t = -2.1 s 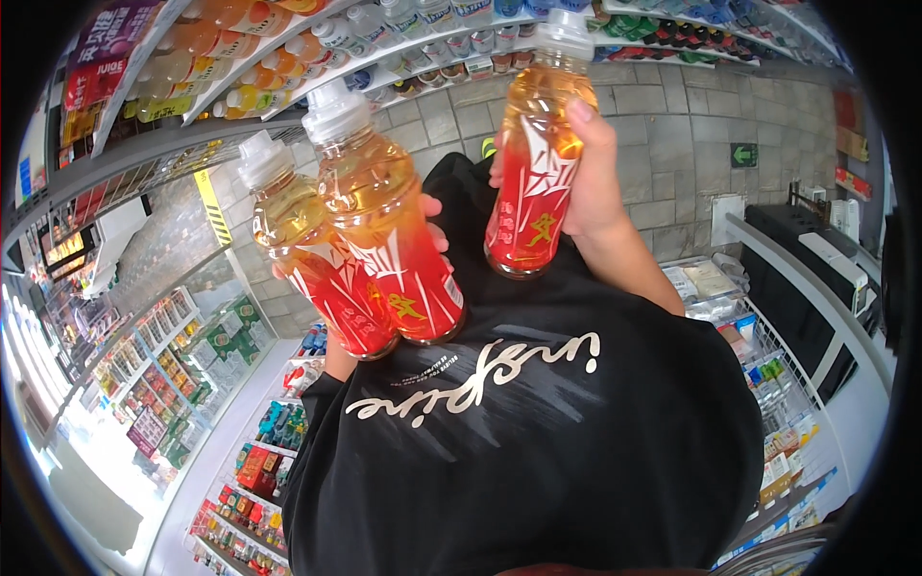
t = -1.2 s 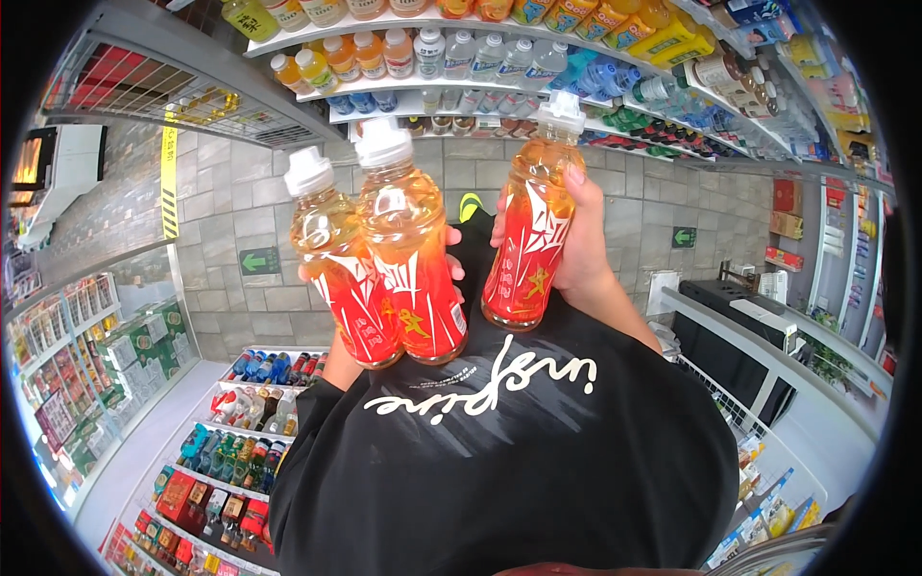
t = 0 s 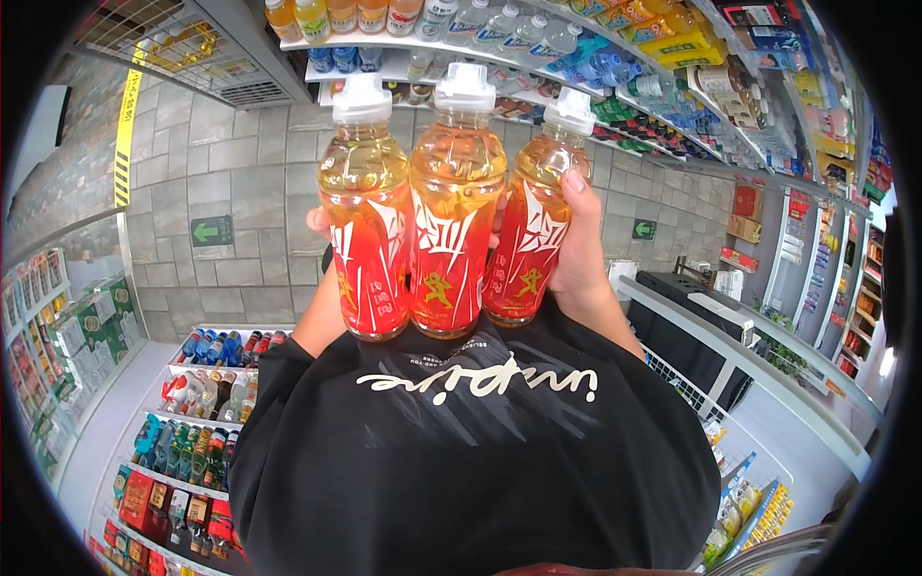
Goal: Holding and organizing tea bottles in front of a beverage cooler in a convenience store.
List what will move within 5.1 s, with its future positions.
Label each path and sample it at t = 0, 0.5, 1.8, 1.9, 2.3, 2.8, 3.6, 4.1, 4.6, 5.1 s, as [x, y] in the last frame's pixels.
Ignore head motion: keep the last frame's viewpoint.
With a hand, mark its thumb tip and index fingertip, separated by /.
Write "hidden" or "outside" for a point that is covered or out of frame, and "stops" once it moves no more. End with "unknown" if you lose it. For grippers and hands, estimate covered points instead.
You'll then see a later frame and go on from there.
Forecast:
red-labeled amber drink bottle: [539, 216] [532, 222] [530, 233] [531, 233] [530, 232] [524, 226] stops
left hand: [289, 216]/[384, 146] [289, 233]/[371, 154] [300, 238]/[371, 158] [301, 236]/[371, 158] [305, 232]/[374, 155] [306, 228]/[372, 153] [306, 228]/[369, 151] [311, 228]/[372, 153] [313, 233]/[370, 156] unknown
right hand: [569, 170]/[518, 171] [547, 185]/[518, 170] [548, 192]/[514, 183] [547, 193]/[515, 183] [550, 192]/[513, 184] [552, 182]/[501, 185] [551, 180]/[500, 183] [550, 184]/[505, 185] [555, 187]/[503, 187] [545, 192]/[508, 186]

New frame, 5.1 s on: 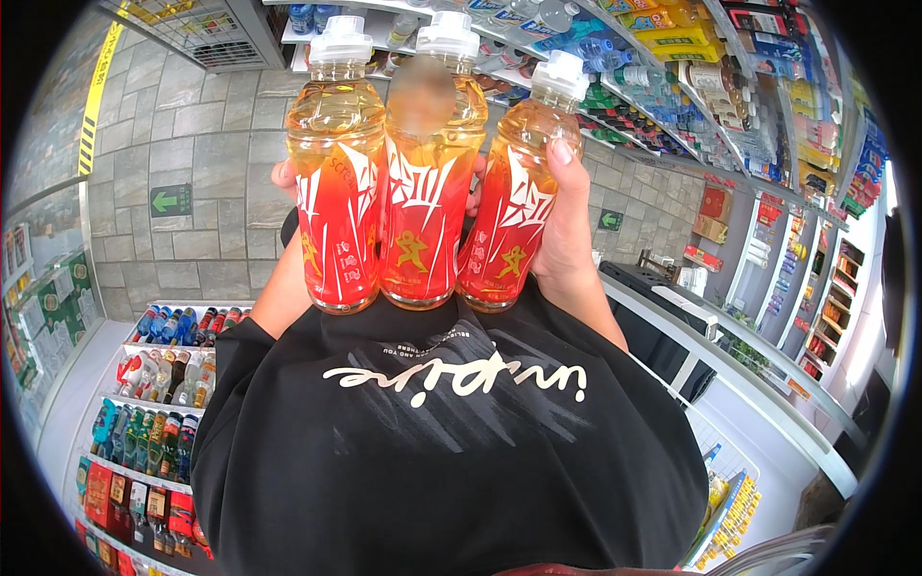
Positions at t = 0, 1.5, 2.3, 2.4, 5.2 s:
red-labeled amber drink bottle: [520, 187] [517, 189] [519, 195] [519, 195] [547, 146]
right hand: [552, 142]/[505, 136] [561, 140]/[494, 140] [544, 148]/[500, 138] [546, 146]/[504, 131] [590, 110]/[529, 99]

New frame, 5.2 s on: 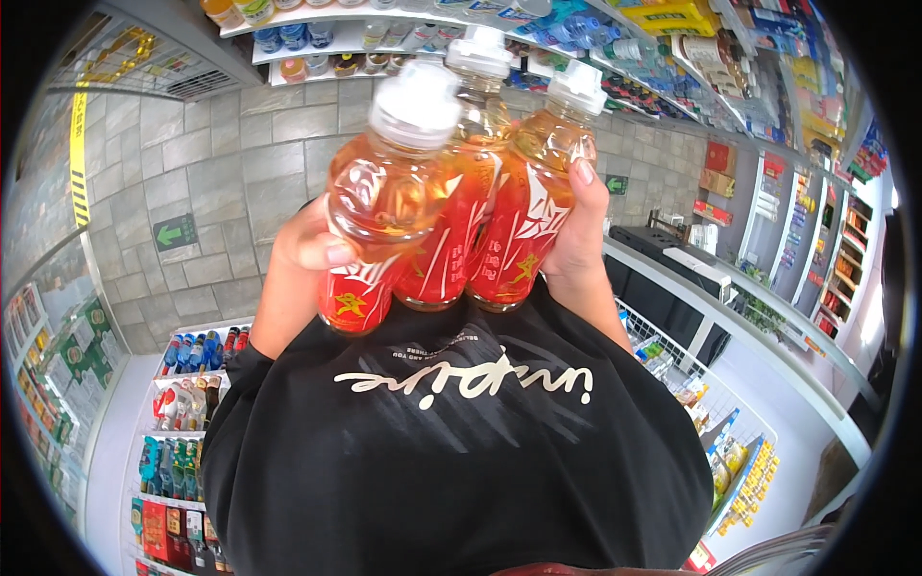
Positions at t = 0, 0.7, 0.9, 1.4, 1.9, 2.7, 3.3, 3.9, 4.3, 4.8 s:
red-labeled amber drink bottle: [377, 216] [393, 252] [387, 242] [357, 230] [360, 225] [357, 238] [353, 247] [346, 253] [344, 244] [330, 243]
red-labeled amber drink bottle: [455, 187] [443, 143] [461, 200] [452, 199] [463, 209] [459, 206] [464, 210] [455, 208] [452, 203] [449, 198]
red-labeled amber drink bottle: [536, 194] [534, 194] [535, 188] [533, 193] [543, 207] [532, 203] [531, 206] [522, 203] [517, 198] [514, 190]
left hand: [325, 255]/[405, 164] [401, 293]/[407, 105] [371, 294]/[403, 130] [312, 258]/[381, 171] [327, 246]/[380, 167] [331, 240]/[367, 178] [364, 261]/[368, 181] [334, 254]/[342, 173] [294, 227]/[344, 168] [314, 238]/[317, 165]
right hand: [579, 156]/[515, 136] [592, 141]/[515, 108] [595, 137]/[523, 107] [613, 154]/[494, 112] [628, 184]/[503, 140] [609, 162]/[491, 126] [600, 161]/[485, 142] [587, 147]/[470, 132] [581, 146]/[467, 134] [574, 137]/[458, 125]

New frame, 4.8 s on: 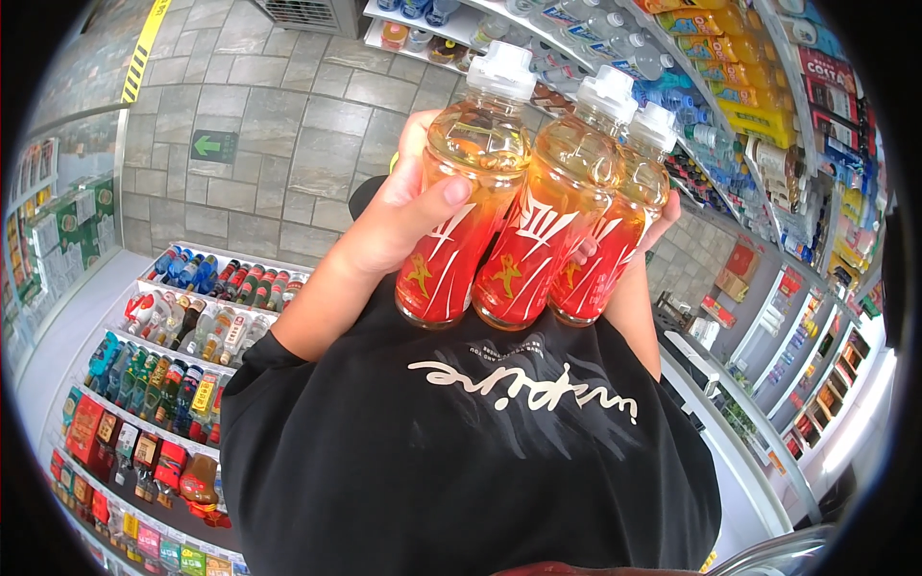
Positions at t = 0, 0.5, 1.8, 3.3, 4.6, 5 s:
red-labeled amber drink bottle: [464, 194] [461, 190] [457, 175] [467, 228] [476, 226] [495, 214]
red-labeled amber drink bottle: [555, 204] [551, 198] [535, 185] [555, 206] [540, 211] [564, 210]
red-labeled amber drink bottle: [615, 219] [610, 211] [603, 203] [602, 227] [604, 237] [623, 247]
left hand: [465, 181]/[470, 118] [428, 163]/[455, 113] [468, 195]/[490, 126] [468, 246]/[511, 174] [411, 240]/[510, 192] [427, 245]/[527, 166]
right hand: [678, 193]/[589, 143] [679, 187]/[589, 144] [671, 166]/[582, 133] [670, 195]/[591, 149] [661, 214]/[585, 177] [668, 236]/[605, 204]

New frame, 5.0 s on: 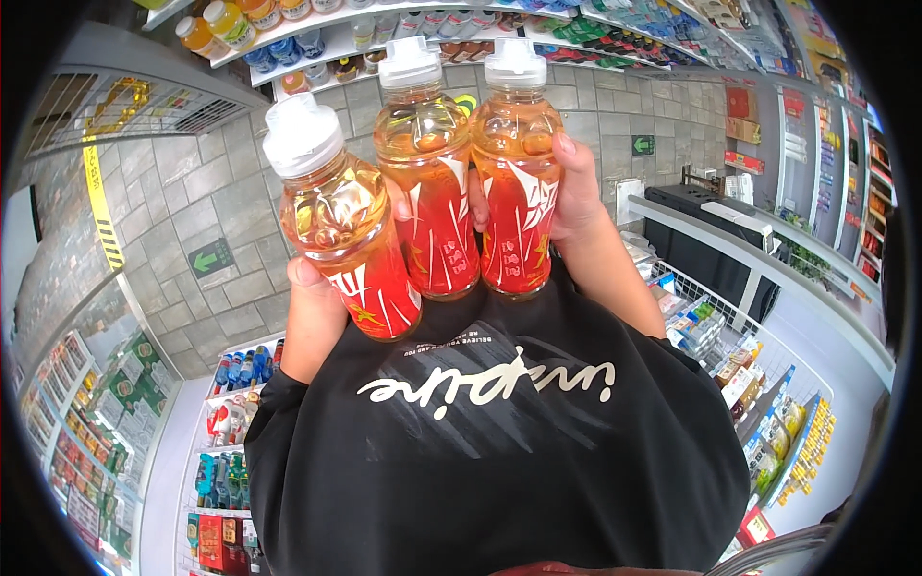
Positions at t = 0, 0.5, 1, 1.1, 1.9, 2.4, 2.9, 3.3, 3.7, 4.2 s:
red-labeled amber drink bottle: [346, 235] [360, 222] [399, 183] [408, 167] [297, 239] [328, 330] [413, 305] [396, 194] [390, 181] [372, 169]
red-labeled amber drink bottle: [429, 180] [452, 156] [509, 125] [519, 117] [385, 150] [340, 227] [401, 232] [392, 164] [395, 157] [377, 154]
red-labeled amber drink bottle: [517, 176] [556, 150] [613, 134] [620, 132] [598, 121] [465, 48] [421, 91] [408, 107] [349, 108] [349, 114]
left hand: [295, 299]/[364, 169] [306, 290]/[394, 170] [379, 218]/[468, 133] [400, 196]/[487, 128] [251, 207]/[386, 112] [264, 386]/[290, 267] [364, 306]/[369, 214] [374, 189]/[385, 152] [387, 166]/[396, 142] [376, 160]/[380, 140]
right hand: [562, 134]/[476, 144] [583, 114]/[488, 128] [609, 129]/[540, 77] [616, 132]/[548, 74] [611, 80]/[547, 71] [462, 64]/[467, 13] [417, 85]/[415, 80] [409, 114]/[411, 97] [350, 116]/[346, 97] [356, 126]/[346, 106]

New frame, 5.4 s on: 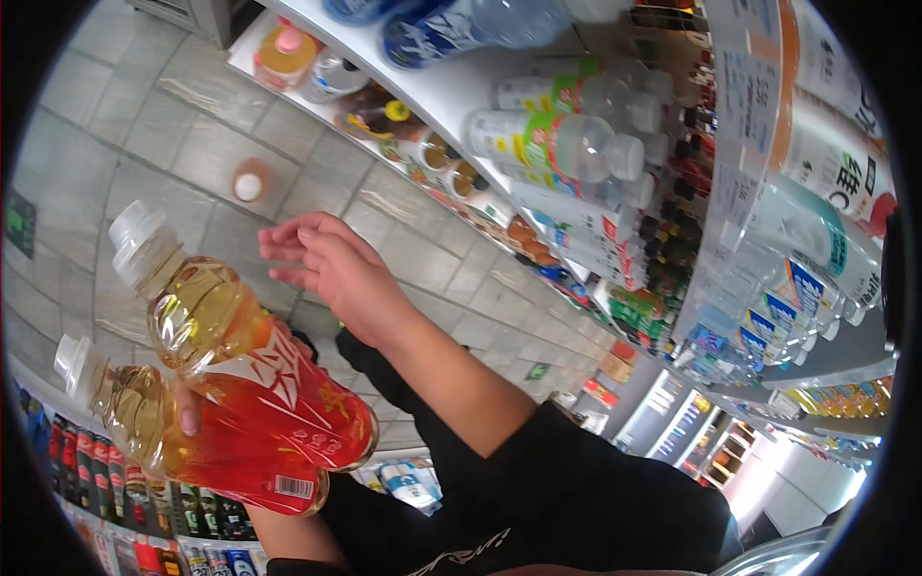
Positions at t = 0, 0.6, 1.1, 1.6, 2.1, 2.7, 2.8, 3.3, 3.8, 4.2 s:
red-labeled amber drink bottle: [194, 436] [51, 290] [100, 235] [122, 222] [115, 216] [110, 186] [113, 185] [112, 194] [107, 221] [126, 203]
red-labeled amber drink bottle: [252, 353] [124, 176] [189, 149] [211, 140] [204, 134] [196, 115] [199, 110] [195, 121] [195, 145] [210, 138]
right hand: [307, 228]/[281, 229] [249, 104]/[170, 127] [326, 97]/[266, 79] [502, 104]/[528, 65] [638, 81]/[676, 59] unknown

